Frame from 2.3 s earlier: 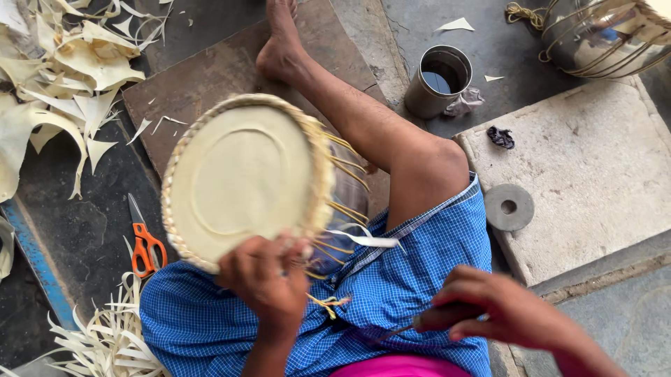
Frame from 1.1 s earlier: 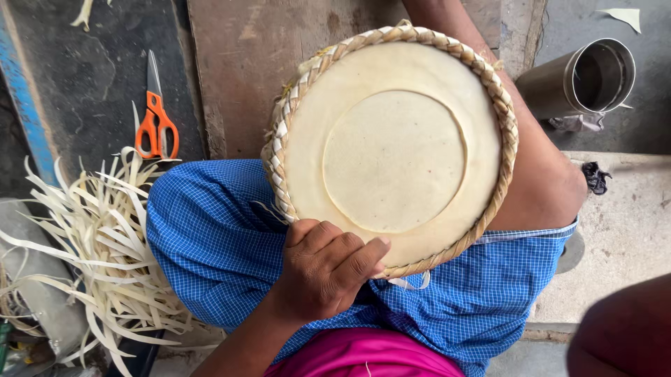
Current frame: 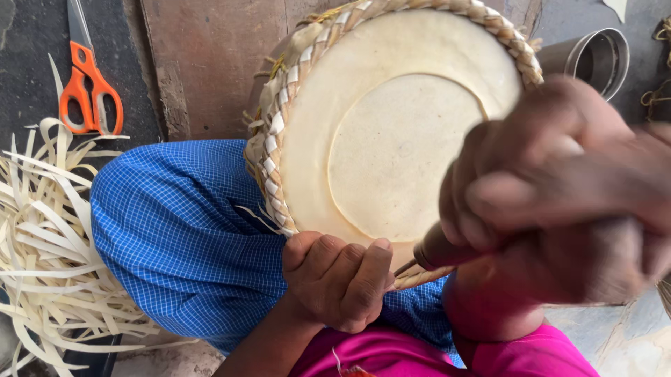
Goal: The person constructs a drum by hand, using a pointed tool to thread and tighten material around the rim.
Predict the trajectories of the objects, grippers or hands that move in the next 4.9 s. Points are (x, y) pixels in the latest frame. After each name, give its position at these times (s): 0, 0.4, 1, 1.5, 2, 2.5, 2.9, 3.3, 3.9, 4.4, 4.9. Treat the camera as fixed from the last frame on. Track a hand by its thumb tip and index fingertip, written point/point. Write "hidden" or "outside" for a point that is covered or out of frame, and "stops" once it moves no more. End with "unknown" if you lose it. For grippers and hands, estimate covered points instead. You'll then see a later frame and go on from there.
drum with braided rim: (396, 145) (424, 146) (455, 207) (461, 216) (461, 216) (461, 216) (461, 216) (461, 216) (461, 216) (461, 216) (465, 212)
wooden-handled awl: (446, 247) (455, 267) (468, 296) (468, 296) (468, 296) (468, 296) (468, 296) (431, 262) (435, 262) (434, 258) (448, 274)
rawhide lacing strip: (444, 294) (444, 294) (444, 294) (366, 308) (377, 331) (370, 312) (368, 314) (377, 332) (385, 346) (392, 362) outside
left hand: (382, 261)/(383, 238) (372, 270)/(377, 243) (396, 299)/(379, 286) (365, 321)/(357, 319) (366, 313)/(377, 299) (368, 298)/(372, 284) (353, 275)/(355, 265) (356, 275)/(356, 269) (360, 273)/(358, 270) (356, 274)/(361, 269) (375, 286)/(384, 284)
right hand: (548, 170)/(523, 182) (534, 300)/(510, 335) (481, 294)/(467, 290) (362, 348)/(367, 332) (379, 350)/(380, 340) (407, 327)/(404, 318) (491, 301)/(532, 288) (431, 181)/(443, 172) (436, 191)/(445, 180) (437, 190)/(449, 180) (450, 224)/(444, 175)

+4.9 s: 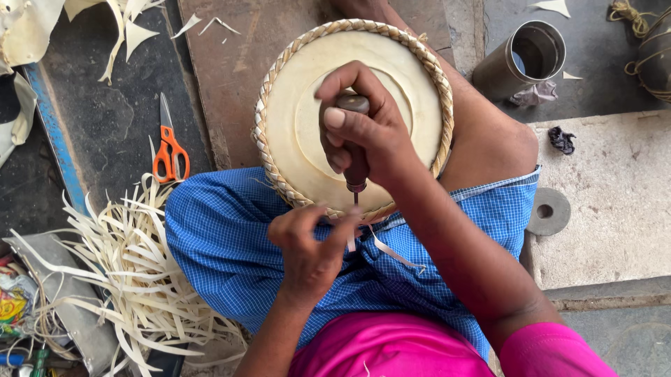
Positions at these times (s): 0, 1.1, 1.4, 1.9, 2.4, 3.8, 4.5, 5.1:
drum with braided rim: (353, 120) (356, 118) (357, 122) (358, 113) (361, 118) (344, 125) (344, 109) (331, 112)
wooden-handled awl: (355, 159) (418, 290) (418, 290) (418, 290) (418, 290) (579, 45) (492, 139) (345, 124)
rawhide lacing strip: (384, 247) (384, 247) (393, 247) (395, 242) (406, 245) (392, 261) stops
left hand: (354, 227)/(351, 212) (370, 218)/(363, 205) (366, 224)/(364, 211) (371, 218)/(365, 210) (368, 224)/(364, 213) (343, 207)/(336, 206) (365, 198)/(360, 196) (358, 197)/(353, 188)
right hand: (332, 117)/(325, 96) (395, 223)/(395, 198) (377, 198)/(388, 191) (372, 211)/(371, 195) (444, 180)/(437, 191) (567, 50)/(594, 21) (523, 96)/(508, 81) (347, 69)/(341, 79)

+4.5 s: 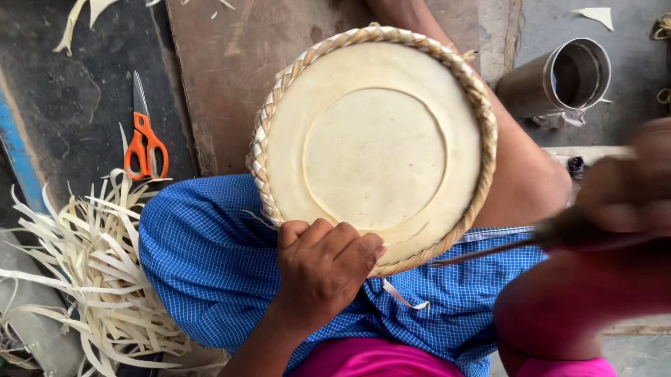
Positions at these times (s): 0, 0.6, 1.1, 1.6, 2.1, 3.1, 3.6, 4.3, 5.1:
drum with braided rim: (373, 153) (360, 154) (369, 161) (370, 194) (360, 174) stops
wooden-handled awl: (571, 230) (393, 231) (370, 234) (385, 343) (366, 280) (366, 280) (366, 280) (348, 253) (347, 247)
rawhide lacing strip: (401, 296) (401, 296) (401, 296) (401, 296) (365, 284) (329, 310) (332, 302) stops
left hand: (382, 246)/(376, 244) (373, 245)/(367, 233) (357, 253)/(356, 232) (352, 267)/(358, 252) (342, 297)/(347, 292) (350, 315)/(351, 293) (334, 289)/(336, 278) (332, 285)/(334, 276) (332, 284)/(334, 277)
right hand: (631, 185)/(612, 158) (414, 170)/(386, 144) (369, 181)/(350, 206) (389, 285)/(392, 312) (378, 312)/(377, 300) (364, 339)/(358, 332) (402, 290)/(418, 281) (311, 175)/(309, 163) (306, 171)/(304, 159)

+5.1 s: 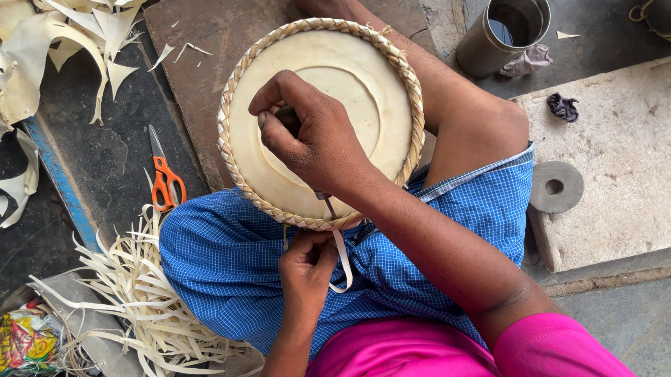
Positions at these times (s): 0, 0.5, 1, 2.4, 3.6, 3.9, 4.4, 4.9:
wooden-handled awl: (315, 178) (317, 180) (318, 178) (320, 180) (319, 172) (297, 143) (395, 310) (400, 293)
rawhide lacing strip: (344, 262) (345, 262) (345, 262) (342, 262) (343, 256) (337, 247) (337, 247) (350, 244)
left hand: (337, 243)/(337, 237) (337, 241)/(336, 239) (337, 246)/(338, 238) (339, 245)/(338, 237) (339, 234)/(318, 225) (349, 232)/(350, 219) (345, 227)/(337, 211) (355, 226)/(340, 216)
right hand: (266, 119)/(262, 109) (266, 118)/(263, 109) (268, 119)/(264, 106) (268, 120)/(264, 108) (269, 120)/(265, 103) (274, 155)/(284, 96) (388, 346)/(352, 314) (352, 224)/(353, 213)

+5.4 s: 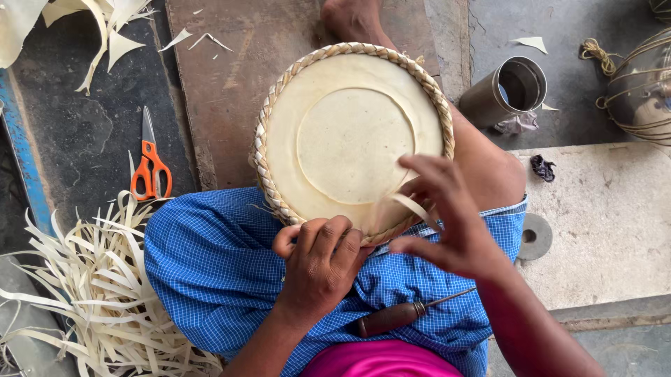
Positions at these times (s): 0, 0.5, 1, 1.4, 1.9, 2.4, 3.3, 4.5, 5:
drum with braided rim: (353, 145) (355, 145) (356, 146) (356, 146) (353, 143) (354, 144) (359, 143) (348, 141) (349, 131)
wooden-handled awl: (395, 317) (395, 317) (395, 317) (395, 317) (395, 317) (378, 324) (530, 209) (467, 224) (484, 249)
rawhide lacing strip: (411, 207) (402, 218) (390, 218) (396, 248) (389, 266) (401, 164) stops
left hand: (370, 249)/(359, 231) (378, 252)/(379, 239) (371, 254)/(382, 249) (377, 255)/(376, 249) (378, 249)/(368, 248) (383, 252)/(373, 222) (389, 258)/(369, 238) (389, 252)/(378, 239) (383, 244)/(382, 239)
right hand: (395, 255)/(400, 170) (405, 242)/(396, 201) (415, 239)/(410, 195) (406, 257)/(386, 227) (376, 225)/(381, 215) (392, 340)/(383, 329) (638, 221)/(596, 172) (493, 244)/(459, 228) (533, 280)/(485, 265)

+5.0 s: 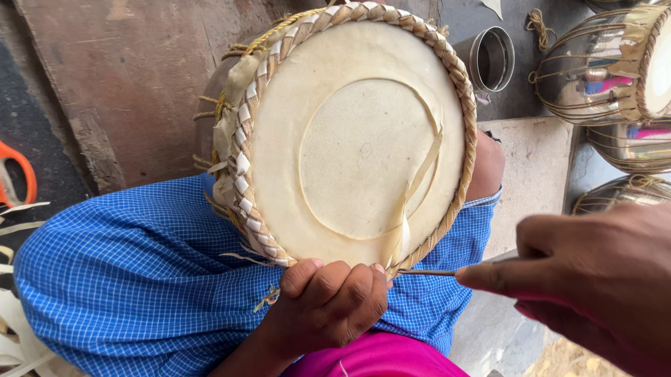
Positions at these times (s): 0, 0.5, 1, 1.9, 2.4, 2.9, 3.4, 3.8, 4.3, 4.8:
drum with braided rim: (348, 140) (347, 144) (345, 142) (348, 153) (346, 146) (340, 150) (347, 154) (344, 147) (339, 147) (338, 139)
wooden-handled awl: (477, 276) (497, 304) (503, 307) (551, 260) (477, 253) (521, 201) (515, 272) (549, 284) (476, 320) (418, 316)
left hand: (376, 277)/(377, 274) (376, 281)/(377, 276) (375, 280)/(376, 276) (378, 282)/(376, 280) (369, 280)/(375, 274) (376, 280)/(378, 276) (387, 283)/(379, 277) (386, 287)/(374, 272) (384, 281)/(377, 272) (388, 279)/(378, 267)
right hand: (527, 312)/(471, 287) (540, 344)/(492, 297) (525, 338)/(479, 295) (470, 231)/(491, 186) (343, 154)/(301, 154) (486, 143)/(447, 122) (626, 311)/(583, 294) (587, 306)/(556, 286) (484, 356)/(452, 311) (412, 343)/(400, 299)

